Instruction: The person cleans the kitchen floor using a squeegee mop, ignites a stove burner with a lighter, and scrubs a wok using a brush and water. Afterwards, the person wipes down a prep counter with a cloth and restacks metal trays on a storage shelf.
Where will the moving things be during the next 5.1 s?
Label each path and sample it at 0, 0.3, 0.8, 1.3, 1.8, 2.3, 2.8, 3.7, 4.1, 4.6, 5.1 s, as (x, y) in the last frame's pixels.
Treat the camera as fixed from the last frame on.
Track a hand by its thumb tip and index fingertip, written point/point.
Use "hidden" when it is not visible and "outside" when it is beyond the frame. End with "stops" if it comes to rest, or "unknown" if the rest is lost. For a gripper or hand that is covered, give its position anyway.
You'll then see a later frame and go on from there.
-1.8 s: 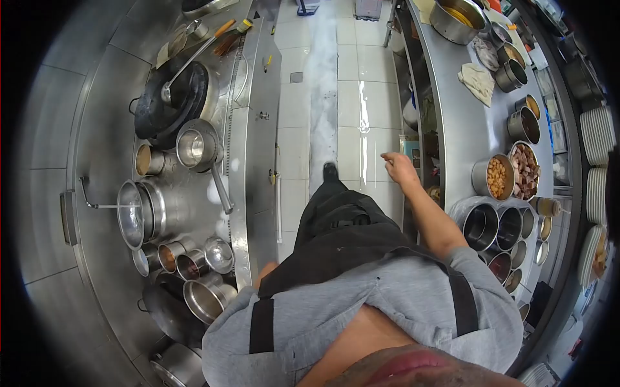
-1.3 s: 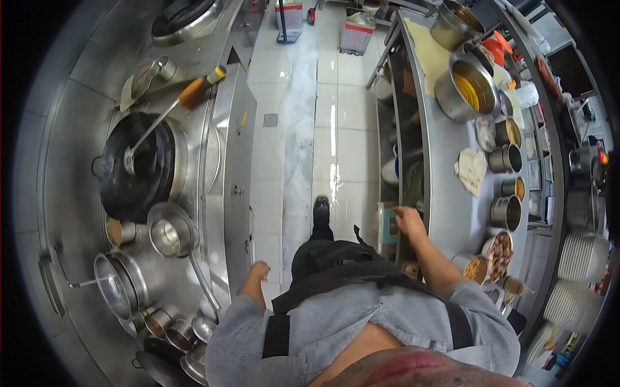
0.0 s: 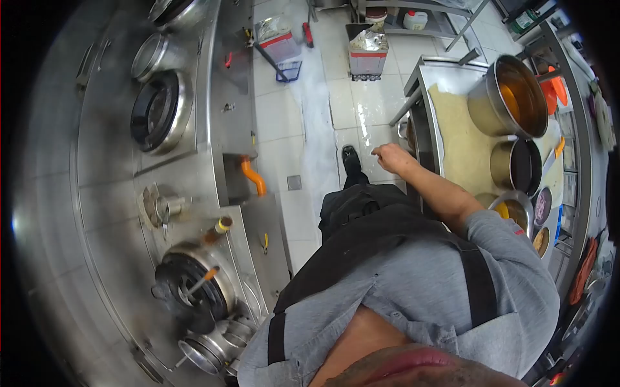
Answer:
red long-handled squeegee mop: (307, 29) (307, 29) (307, 29) (307, 29) outside outside (355, 17) (345, 36) (353, 39) (351, 40) (344, 42)
left hand: (309, 264)/(309, 266) (268, 168)/(270, 171) (297, 53)/(297, 54) (285, 73)/(283, 77) outside outside outside outside outside stops
right hand: (381, 158)/(375, 153) (387, 109)/(381, 106) (376, 57)/(371, 56) (384, 12)/(381, 12) outside outside outside outside outside outside outside

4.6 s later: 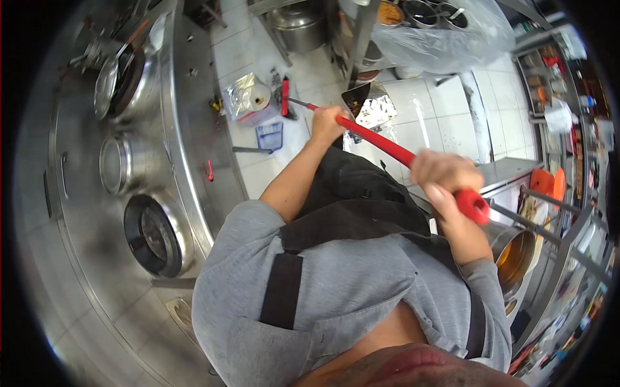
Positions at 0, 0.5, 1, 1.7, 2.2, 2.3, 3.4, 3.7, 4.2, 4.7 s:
red long-handled squeegee mop: (344, 122) (341, 122) (340, 122) (372, 115) (376, 113) (371, 108) (310, 105) (321, 114) (284, 59) (273, 37)
left hand: (345, 114)/(338, 119) (341, 114)/(334, 120) (343, 110)/(336, 116) (376, 120)/(373, 117) (381, 116)/(374, 114) (377, 111)/(370, 110) (312, 92)/(306, 99) (327, 102)/(320, 110) (263, 119)/(249, 112) (192, 175)/(184, 180)
right hand: (429, 187)/(444, 197) (407, 189)/(425, 198) (414, 190)/(427, 195) (523, 149)/(507, 166) (514, 148)/(493, 166) (511, 143)/(493, 161) (335, 171)/(355, 175) (371, 199)/(394, 195) outside outside

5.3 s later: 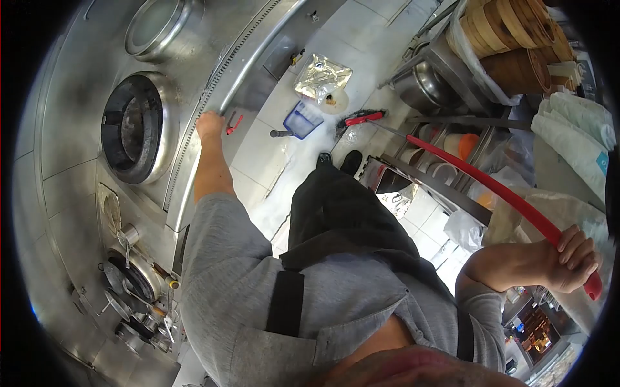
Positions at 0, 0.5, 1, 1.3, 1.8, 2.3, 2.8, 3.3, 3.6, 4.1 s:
red long-handled squeegee mop: (441, 154) (446, 152) (445, 151) (438, 151) (434, 147) (423, 167) (355, 301) (341, 272) (334, 259) (333, 270)
left hand: (222, 118)/(213, 117) (221, 119)/(211, 118) (215, 120)/(211, 122) (211, 118)/(209, 122) (209, 123)/(209, 124) (212, 125)/(209, 124) (363, 230)/(376, 204) (372, 225)/(362, 223) (361, 219)/(354, 218) (361, 223)/(351, 221)
right hand: (590, 271)/(582, 267) (599, 253)/(585, 259) (606, 235)/(591, 244) (607, 226)/(594, 238) (607, 228)/(593, 239) (579, 286)/(562, 288) outside (318, 381)/(330, 382) (304, 348)/(316, 356) (306, 358)/(316, 366)

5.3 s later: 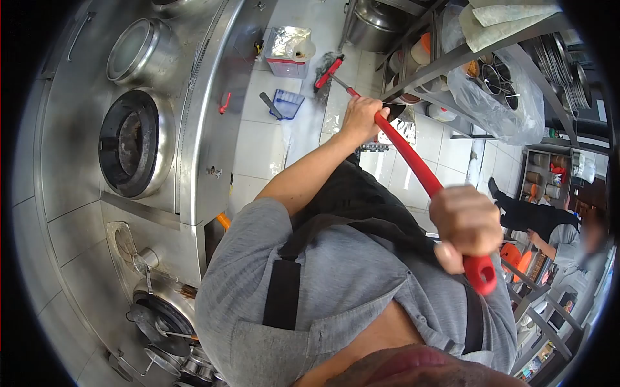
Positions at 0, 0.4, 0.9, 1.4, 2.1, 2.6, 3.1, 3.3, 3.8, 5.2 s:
red long-handled squeegee mop: (380, 120) (378, 118) (381, 118) (380, 121) (424, 135) (407, 124) (376, 119) (368, 118) (438, 119) (511, 165)
left hand: (385, 110)/(375, 113) (385, 110)/(376, 111) (386, 107)/(377, 108) (389, 112)/(379, 112) (422, 137)/(414, 135) (411, 120)/(400, 122) (385, 109)/(376, 112) (375, 109)/(367, 111) (281, 176)/(275, 173) (293, 162)/(290, 162)
right hand: (434, 241)/(458, 241) (433, 239)/(456, 239) (440, 237)/(460, 236) (441, 241)/(461, 239) (549, 205)/(538, 215) (522, 230)/(518, 222) (452, 236)/(467, 233) (412, 194)/(429, 199) (464, 174)/(470, 182) (494, 169)/(492, 178)

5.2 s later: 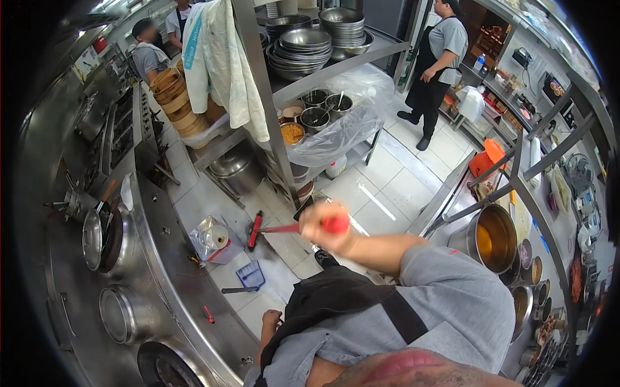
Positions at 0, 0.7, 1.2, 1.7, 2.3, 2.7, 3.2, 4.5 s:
red long-handled squeegee mop: (289, 228) (400, 178) (418, 169) (423, 116) (428, 105) (417, 114) (404, 86) (404, 86)
left hand: (282, 313)/(281, 314) (275, 312)/(274, 310) (275, 299)/(275, 298) (276, 318)/(274, 317) (269, 286)/(268, 290) (282, 281)/(279, 282) (283, 306)/(281, 309) unknown
right hand: (300, 233)/(314, 232) (436, 60)/(441, 72) (432, 132)/(437, 143) (424, 97)/(433, 100) (445, 79)/(456, 84) (444, 70)/(456, 80) (388, 158)/(389, 156) unknown

